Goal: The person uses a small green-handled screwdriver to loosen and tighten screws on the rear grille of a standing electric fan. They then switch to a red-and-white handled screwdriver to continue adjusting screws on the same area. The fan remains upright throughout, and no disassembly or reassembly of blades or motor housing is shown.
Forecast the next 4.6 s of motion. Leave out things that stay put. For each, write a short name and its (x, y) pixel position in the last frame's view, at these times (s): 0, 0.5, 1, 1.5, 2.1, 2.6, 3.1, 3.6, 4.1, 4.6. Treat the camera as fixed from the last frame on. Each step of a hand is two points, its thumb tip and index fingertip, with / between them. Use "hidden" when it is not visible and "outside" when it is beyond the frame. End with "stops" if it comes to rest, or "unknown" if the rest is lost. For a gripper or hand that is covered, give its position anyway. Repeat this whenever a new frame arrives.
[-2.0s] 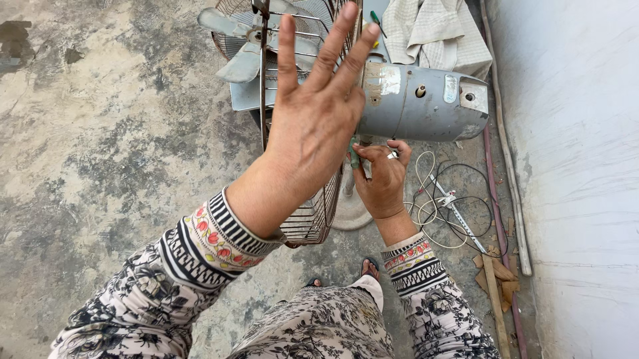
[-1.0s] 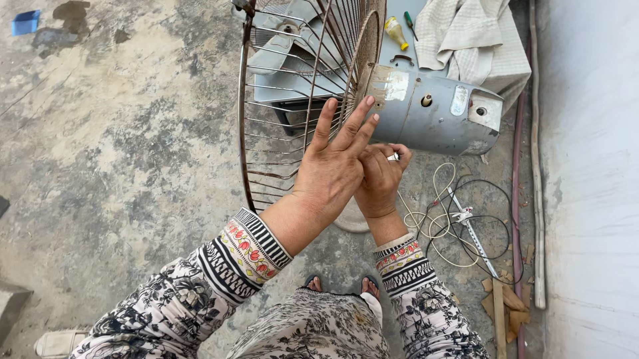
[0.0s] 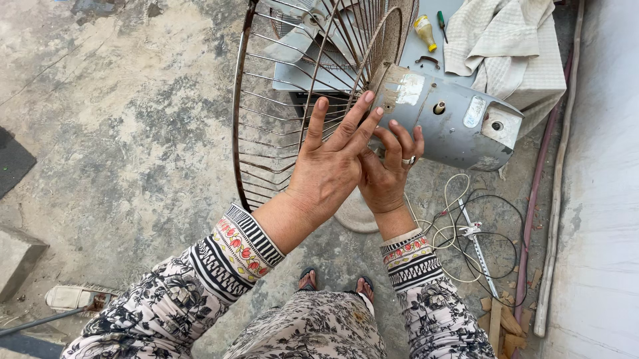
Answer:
left hand: (344, 165)/(352, 149) (347, 166)/(357, 147) (343, 169)/(355, 152) (341, 166)/(351, 150) (349, 164)/(359, 146) (343, 159)/(355, 136) (345, 160)/(354, 144) (341, 163)/(351, 151) (343, 162)/(356, 145) (346, 161)/(357, 143)

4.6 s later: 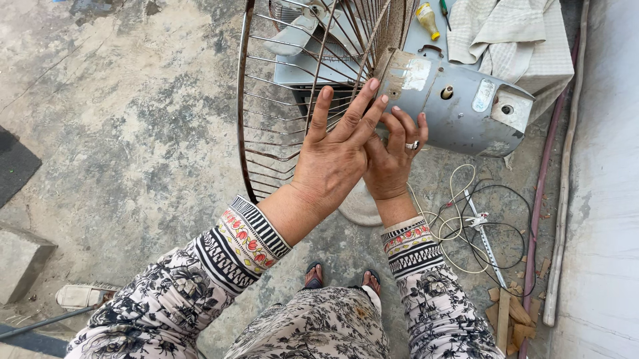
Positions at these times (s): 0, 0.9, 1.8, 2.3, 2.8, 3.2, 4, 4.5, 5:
grey standing fan with rear wire grille: (405, 91) (405, 91) (405, 91) (405, 91) (405, 91) (411, 78) (422, 71) (421, 68) (418, 64)
left hand: (347, 154)/(360, 134) (350, 156)/(358, 134) (354, 151)/(365, 124) (351, 149)/(358, 129) (355, 150)/(357, 129) (343, 140)/(340, 131) (344, 123)/(344, 113) (343, 123)/(346, 105) (339, 121)/(341, 107)
right hand: (354, 132)/(361, 125) (354, 134)/(362, 126) (359, 132)/(367, 126) (359, 133)/(363, 119) (355, 129)/(371, 116) (367, 104)/(373, 99) (374, 101)/(378, 100) (368, 97)/(376, 99) (364, 96)/(374, 95)

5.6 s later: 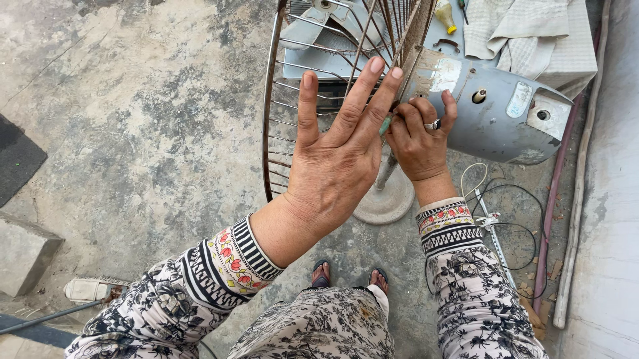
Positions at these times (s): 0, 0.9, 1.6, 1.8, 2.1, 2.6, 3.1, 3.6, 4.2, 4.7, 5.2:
small translucent green screwdriver: (385, 125) (365, 135) (311, 215) (311, 216) (312, 224) (308, 210) (289, 203) (201, 317) outside (210, 279) (249, 222)
small dark screw: hidden (393, 133) (386, 145) (388, 150) (380, 164) (378, 171) (369, 157) (295, 189) (204, 277) (251, 224) (292, 219)
grey standing fan with rear wire grille: (437, 93) outside stops
left hand: (358, 142)/(360, 130) (343, 149)/(337, 157) (306, 233)/(289, 227) (308, 234)/(289, 234) (310, 240)/(290, 244) (302, 223)/(285, 233) (282, 213)/(272, 233) (203, 336)/(187, 349) outside (211, 270)/(206, 277) (252, 229)/(247, 232)
right hand: (385, 118)/(393, 119) (393, 133)/(397, 135) (386, 148)/(392, 146) (385, 153)/(390, 154) (380, 168)/(385, 167) (377, 171)/(383, 173) (371, 159)/(374, 160) (302, 191)/(301, 193) (209, 274)/(206, 278) (256, 227)/(254, 225) (295, 220)/(294, 218)

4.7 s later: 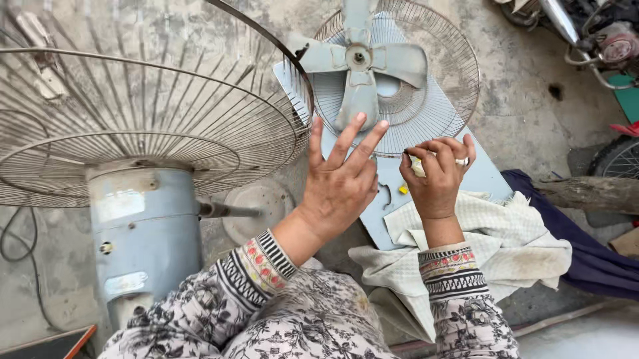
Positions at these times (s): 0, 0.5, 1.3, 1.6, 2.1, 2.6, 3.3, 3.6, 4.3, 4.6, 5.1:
small translucent green screwdriver: (353, 173) (374, 137) (376, 138) (368, 134) (314, 147) (252, 161) (219, 120) (187, 132) (138, 157) (130, 163) (124, 161)
small dark screw: (405, 151) (387, 159) (384, 159) hidden hidden hidden hidden hidden hidden hidden hidden
left hand: (374, 170)/(364, 172) (372, 146)/(367, 145) (374, 148)/(369, 146) (371, 141)/(363, 142) (313, 161)/(300, 152) (230, 170)/(223, 137) (191, 142)/(184, 106) (145, 163)/(133, 145) (129, 175)/(121, 169) (133, 171)/(123, 164) (124, 168)/(120, 162)
right hand: (405, 156)/(411, 155) (388, 162)/(391, 160) (388, 162)/(389, 157) (376, 143)/(375, 133) (317, 150)/(308, 137) (252, 165)/(241, 154) (219, 123)/(208, 112) (188, 140)/(183, 125) (142, 163)/(142, 150) (136, 165)/(129, 155) (123, 168)/(122, 159)

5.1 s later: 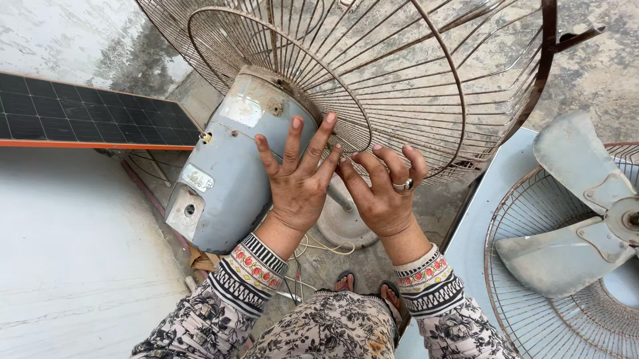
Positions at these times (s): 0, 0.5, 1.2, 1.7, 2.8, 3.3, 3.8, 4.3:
right hand: (336, 168)/(344, 163) (342, 169)/(351, 158) (357, 172)/(352, 166) (353, 170)/(362, 161) (355, 168)/(363, 153) (350, 169)/(360, 156) (356, 169)/(355, 158) (354, 168)/(360, 156)

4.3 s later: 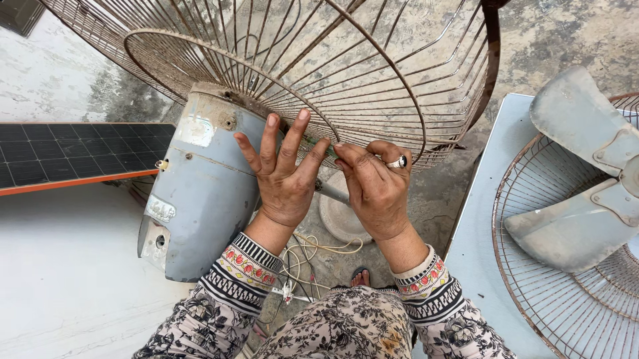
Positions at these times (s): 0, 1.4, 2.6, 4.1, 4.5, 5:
small translucent green screwdriver: (321, 146) (326, 149) (335, 150) stops
right hand: (335, 162)/(339, 148) (333, 162)/(340, 147) (344, 162)/(373, 129) (348, 157)/(368, 141) stops

